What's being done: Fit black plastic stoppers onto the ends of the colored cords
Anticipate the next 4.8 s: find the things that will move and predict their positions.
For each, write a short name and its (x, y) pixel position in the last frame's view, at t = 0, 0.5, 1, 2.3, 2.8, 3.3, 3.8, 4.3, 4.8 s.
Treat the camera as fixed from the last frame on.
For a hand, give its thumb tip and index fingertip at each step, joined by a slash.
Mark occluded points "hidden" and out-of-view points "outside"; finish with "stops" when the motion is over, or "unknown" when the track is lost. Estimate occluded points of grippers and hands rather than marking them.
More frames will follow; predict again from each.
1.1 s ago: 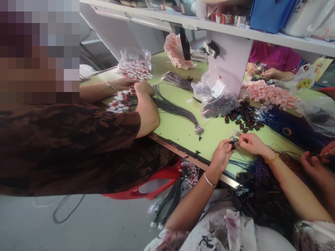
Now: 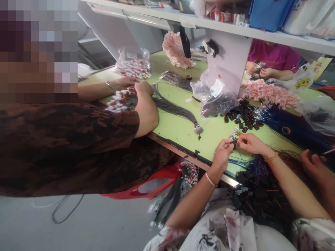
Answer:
left hand: (236, 144)/(233, 143) (261, 175)/(269, 170) (234, 136)/(237, 130) (226, 143)/(226, 139) (227, 144)/(226, 139) (229, 144)/(226, 141) (229, 147)/(226, 143) (231, 147)/(228, 143) (231, 148)/(229, 144)
right hand: (239, 144)/(243, 147) (237, 145)/(239, 147) (231, 155)/(232, 156) (233, 146)/(234, 147) (233, 146)/(235, 148) (232, 147)/(232, 148) (239, 136)/(239, 138) (241, 139)/(241, 140) (240, 145)/(243, 147)

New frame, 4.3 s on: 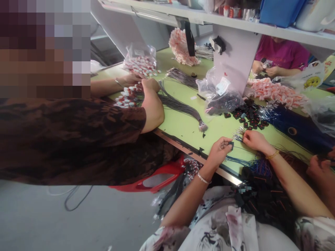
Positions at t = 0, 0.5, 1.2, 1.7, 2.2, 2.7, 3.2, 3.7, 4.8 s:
right hand: (245, 139)/(245, 140) (244, 144)/(246, 146) (238, 141)/(239, 143) (240, 145)/(242, 146) (240, 145)/(241, 147) (239, 147)/(241, 149) (251, 134)/(252, 136) (252, 135)/(252, 135) (244, 141)/(245, 142)

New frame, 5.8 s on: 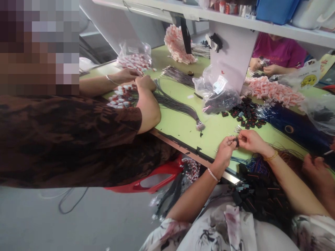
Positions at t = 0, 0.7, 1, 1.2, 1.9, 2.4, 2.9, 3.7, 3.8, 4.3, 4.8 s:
black plastic stopper: (225, 114) (225, 114) (225, 114) (225, 114) (225, 119) (219, 137) (219, 141) (225, 146) stops
left hand: (239, 141)/(236, 139) (237, 141)/(236, 139) (276, 190)/(278, 181) (280, 208)/(279, 189) (224, 124)/(228, 123) (223, 139)/(224, 135) (222, 144)/(222, 133) (226, 148)/(226, 142) (226, 148)/(226, 142) (228, 149)/(227, 143) (229, 150)/(227, 145)
right hand: (240, 142)/(242, 142) (242, 141)/(243, 143) (235, 148)/(236, 149) (229, 158)/(231, 157) (233, 154)/(233, 154) (229, 150)/(231, 152) (230, 149)/(233, 151) (231, 148)/(234, 150) (231, 148)/(234, 150) (231, 149)/(233, 151) (231, 151)/(234, 152)

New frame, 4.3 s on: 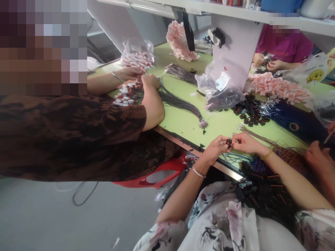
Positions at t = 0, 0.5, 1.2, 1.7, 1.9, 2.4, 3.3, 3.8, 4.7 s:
black plastic stopper: (229, 143) (229, 144) (231, 143) (233, 141) (233, 140) (233, 141) (234, 142) (234, 141) (237, 140)
left hand: (231, 146)/(230, 140) (232, 147)/(230, 142) (236, 146)/(235, 140) (235, 141)/(234, 138) (235, 140)/(234, 137) (235, 139)/(234, 137) (237, 140)/(235, 139) (236, 139)/(234, 139) (240, 141)/(238, 138)
right hand: (234, 146)/(236, 148) (234, 148)/(237, 149) (243, 138)/(244, 139) (245, 138)/(245, 139) (241, 138)/(242, 139) (242, 142)/(242, 143) (240, 144)/(241, 144) (240, 143)/(240, 144) (250, 131)/(250, 133)

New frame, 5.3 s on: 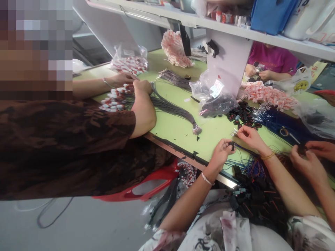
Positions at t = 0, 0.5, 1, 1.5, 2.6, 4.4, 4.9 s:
bunch of purple cords: (255, 166) (255, 167) (255, 167) (254, 167) (254, 166) hidden (248, 173)
left hand: (234, 145)/(231, 142) (233, 145)/(230, 142) (234, 145)/(231, 143) (235, 145)/(232, 143) (235, 146)/(233, 144) (242, 140)/(247, 137) (237, 126)/(239, 126)
right hand: (239, 134)/(240, 137) (239, 144)/(240, 147) (238, 144)/(240, 147) (238, 146)/(240, 148) (239, 137)/(237, 140) unknown

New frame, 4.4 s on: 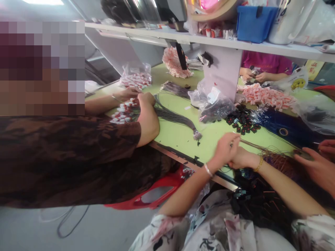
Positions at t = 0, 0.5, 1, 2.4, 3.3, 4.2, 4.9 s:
black plastic stopper: hidden hidden (216, 129) (222, 148) (221, 148) (225, 149) (222, 150)
bunch of purple cords: hidden (249, 175) (254, 172) (252, 171) (251, 171) (250, 171) (255, 168)
left hand: (239, 143)/(244, 139) (236, 129)/(238, 128) (220, 132)/(220, 129) (221, 147)/(221, 142) (222, 146)/(221, 143) (227, 149)/(224, 148) (227, 151)/(224, 148)

